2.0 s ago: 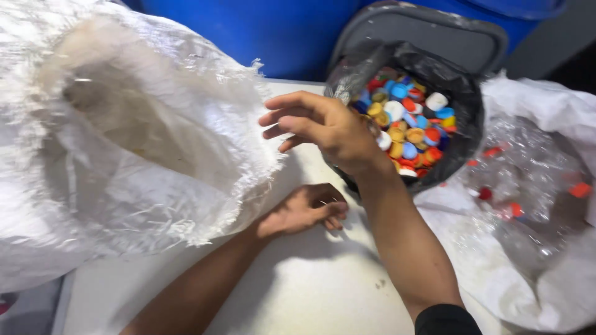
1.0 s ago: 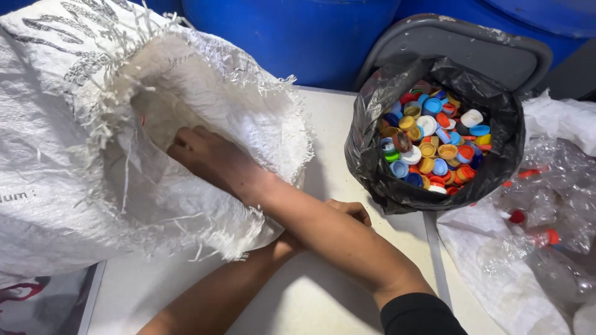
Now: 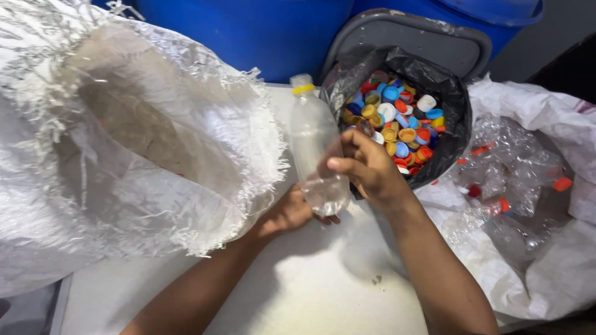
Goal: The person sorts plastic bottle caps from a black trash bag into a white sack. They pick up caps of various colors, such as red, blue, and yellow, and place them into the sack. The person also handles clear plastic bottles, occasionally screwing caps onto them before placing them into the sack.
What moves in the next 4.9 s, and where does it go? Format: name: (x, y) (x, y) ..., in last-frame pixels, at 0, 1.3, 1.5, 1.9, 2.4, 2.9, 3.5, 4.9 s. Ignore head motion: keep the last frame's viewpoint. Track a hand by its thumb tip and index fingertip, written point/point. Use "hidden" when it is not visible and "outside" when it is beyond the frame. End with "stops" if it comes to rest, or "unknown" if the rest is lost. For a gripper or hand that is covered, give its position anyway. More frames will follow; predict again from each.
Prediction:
clear plastic bottle with yellow neck ring: (317, 149) (317, 225) (317, 224) (316, 227) (317, 232) (314, 239) stops
yellow-orange cap with red print: hidden (413, 127) (428, 111) (416, 116) (371, 179) (369, 201) (369, 203) (368, 207)
left hand: (315, 174)/(338, 178) (332, 198)/(333, 201) (330, 199)/(331, 197) (327, 200)/(323, 191) (340, 205)/(335, 215) (345, 217)/(334, 224) (345, 218)/(332, 225) (348, 214)/(329, 233)
right hand: (335, 162)/(330, 149) (411, 127)/(415, 121) (438, 104)/(426, 109) (421, 122)/(417, 104) (375, 191)/(368, 172) (369, 200)/(366, 199) (371, 212)/(362, 201) (368, 187)/(357, 189)

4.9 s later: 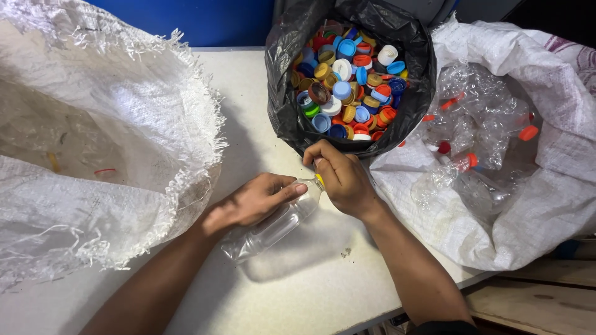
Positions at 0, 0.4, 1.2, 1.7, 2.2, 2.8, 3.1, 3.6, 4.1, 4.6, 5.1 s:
left hand: (304, 189)/(289, 210) (306, 194)/(295, 208) (304, 191)/(290, 209) (307, 192)/(294, 204) (307, 188)/(290, 205) (306, 193)/(296, 212) (305, 187)/(297, 208) (313, 189)/(302, 190) (305, 184)/(303, 202) (291, 176)/(294, 204) (299, 179)/(293, 208)
right hand: (322, 157)/(311, 161) (314, 166)/(308, 168) (326, 163)/(319, 164) (320, 161)/(319, 166) (328, 161)/(320, 163) (325, 166)/(319, 166) (326, 160)/(320, 160) (324, 158)/(323, 162) (325, 158)/(318, 161) (321, 164)/(311, 167) (318, 158)/(328, 173)

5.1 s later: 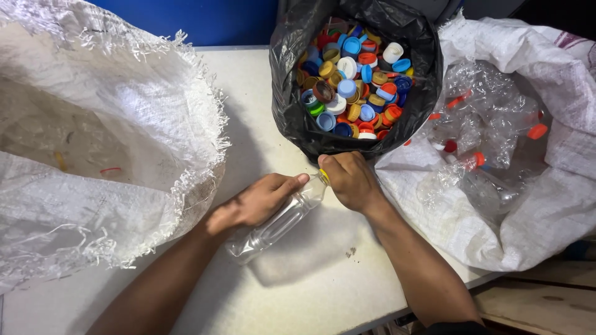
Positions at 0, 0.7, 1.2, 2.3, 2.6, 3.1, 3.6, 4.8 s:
clear plastic bottle with yellow neck ring: (276, 219) (276, 224) (279, 221) (288, 220) (404, 177) (553, 135) (538, 85) (559, 77)
yellow-orange cap with red print: (326, 174) (329, 180) (323, 177) (339, 177) (473, 166) (572, 189) (536, 111) (508, 101)
left hand: (303, 179)/(297, 207) (304, 184)/(297, 212) (305, 184)/(284, 209) (295, 174)/(289, 203) (285, 162)/(300, 191) (289, 169)/(302, 193) (296, 175)/(304, 197) (538, 57)/(560, 42)
right hand: (322, 158)/(332, 172) (327, 165)/(337, 179) (320, 164)/(329, 184) (336, 197)/(328, 180) (471, 183)/(460, 163) (566, 183)/outside (533, 97)/(555, 116) (544, 96)/(568, 87)

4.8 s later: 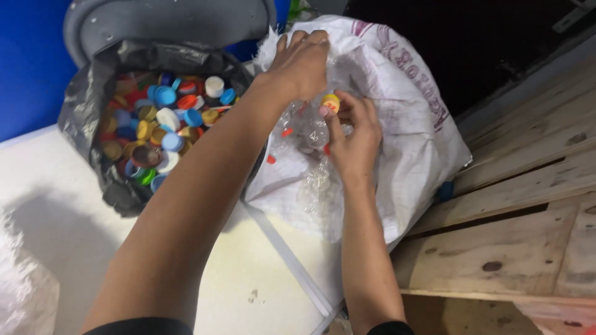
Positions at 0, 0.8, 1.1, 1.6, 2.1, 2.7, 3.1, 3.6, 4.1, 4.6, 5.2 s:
clear plastic bottle with yellow neck ring: (340, 82) (338, 85) (307, 91) stops
yellow-orange cap with red print: (330, 105) (347, 78) (313, 87) stops
slim clear bottle with gold neck ring: hidden hidden hidden hidden hidden hidden outside (97, 279) (134, 294) (133, 291) (91, 279)
left hand: (318, 70)/(329, 55) (322, 51)/(331, 38) (309, 57)/(319, 44) (171, 235)/(171, 238) (152, 267)/(156, 263) (154, 265)/(158, 261) (165, 270)/(172, 265) (112, 262)/(154, 261) (129, 276)/(161, 253) (134, 274)/(156, 257) (109, 280)/(85, 244)
right hand: (323, 106)/(337, 93) (344, 77)/(354, 69) (322, 92)/(326, 85) (141, 140)/(144, 135) outside outside outside (120, 182)/(127, 182) (122, 220)/(124, 207) (104, 167)/(95, 153) (77, 252)/(50, 237)

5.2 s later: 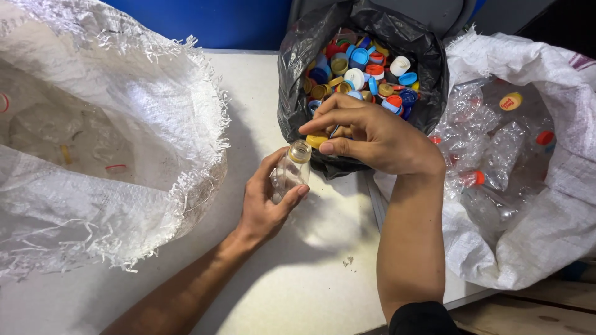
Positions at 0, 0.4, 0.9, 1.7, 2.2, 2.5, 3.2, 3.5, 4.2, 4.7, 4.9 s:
slim clear bottle with gold neck ring: (291, 181) (298, 188) (298, 187) (291, 180) (294, 181) (291, 181) (288, 180) (288, 185) (291, 180) (290, 202) (295, 197)
plain golden-yellow cap: (318, 140) (318, 150) (319, 159) (301, 144) (308, 148) (301, 140) (293, 133) (299, 135) hidden hidden hidden
left hand: (307, 189)/(293, 151) (317, 198)/(303, 156) (314, 197)/(301, 157) (300, 180)/(292, 150) (305, 185)/(299, 155) (298, 177)/(301, 155) (295, 176)/(293, 155) (293, 172)/(301, 157) (314, 167)/(304, 150) (292, 165)/(327, 179) (299, 159)/(327, 174)
right hand: (322, 155)/(305, 133) (326, 163)/(307, 138) (331, 174)/(309, 149) (313, 165)/(292, 130) (313, 158)/(298, 136) (295, 146)/(296, 137) (278, 133)/(278, 127) (287, 125)/(289, 123) (303, 124)/(299, 133) (296, 129)/(294, 139) (306, 127)/(292, 134)

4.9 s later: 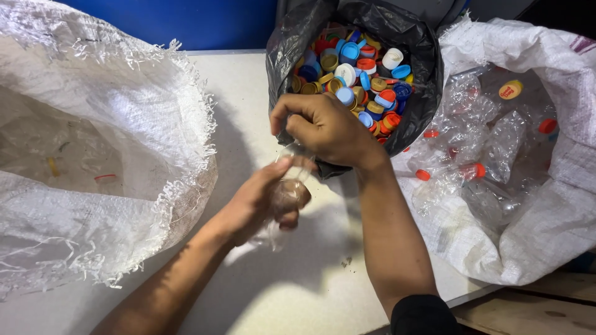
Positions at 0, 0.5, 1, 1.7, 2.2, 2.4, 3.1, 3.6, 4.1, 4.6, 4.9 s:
slim clear bottle with gold neck ring: (282, 195) (290, 176) (417, 165) (520, 103) (505, 107) hidden hidden hidden (483, 159) stops
plain golden-yellow cap: hidden hidden (513, 138) (535, 116) (519, 117) hidden hidden hidden (490, 123) stops
clear uncapped plastic bottle: hidden hidden hidden hidden hidden hidden hidden hidden outside (255, 144) (300, 176)
left hand: (285, 158)/(316, 171) (314, 172)/(290, 149) (291, 174)/(310, 169) (310, 192)/(317, 179) (309, 191)/(320, 185) (309, 190)/(319, 189) (298, 188)/(309, 189) (296, 200)/(304, 196) (309, 217)/(312, 204) (293, 192)/(307, 194) (261, 177)/(295, 177)
right hand: (290, 124)/(277, 131) (298, 122)/(290, 132) (477, 149)/(488, 125) (510, 125)/(527, 102) (513, 118)/(517, 102) (464, 92)/(463, 78) (51, 224)/outside (35, 185)/(11, 172) (46, 146)/(60, 143) (283, 175)/(284, 159) (316, 204)/(324, 192)

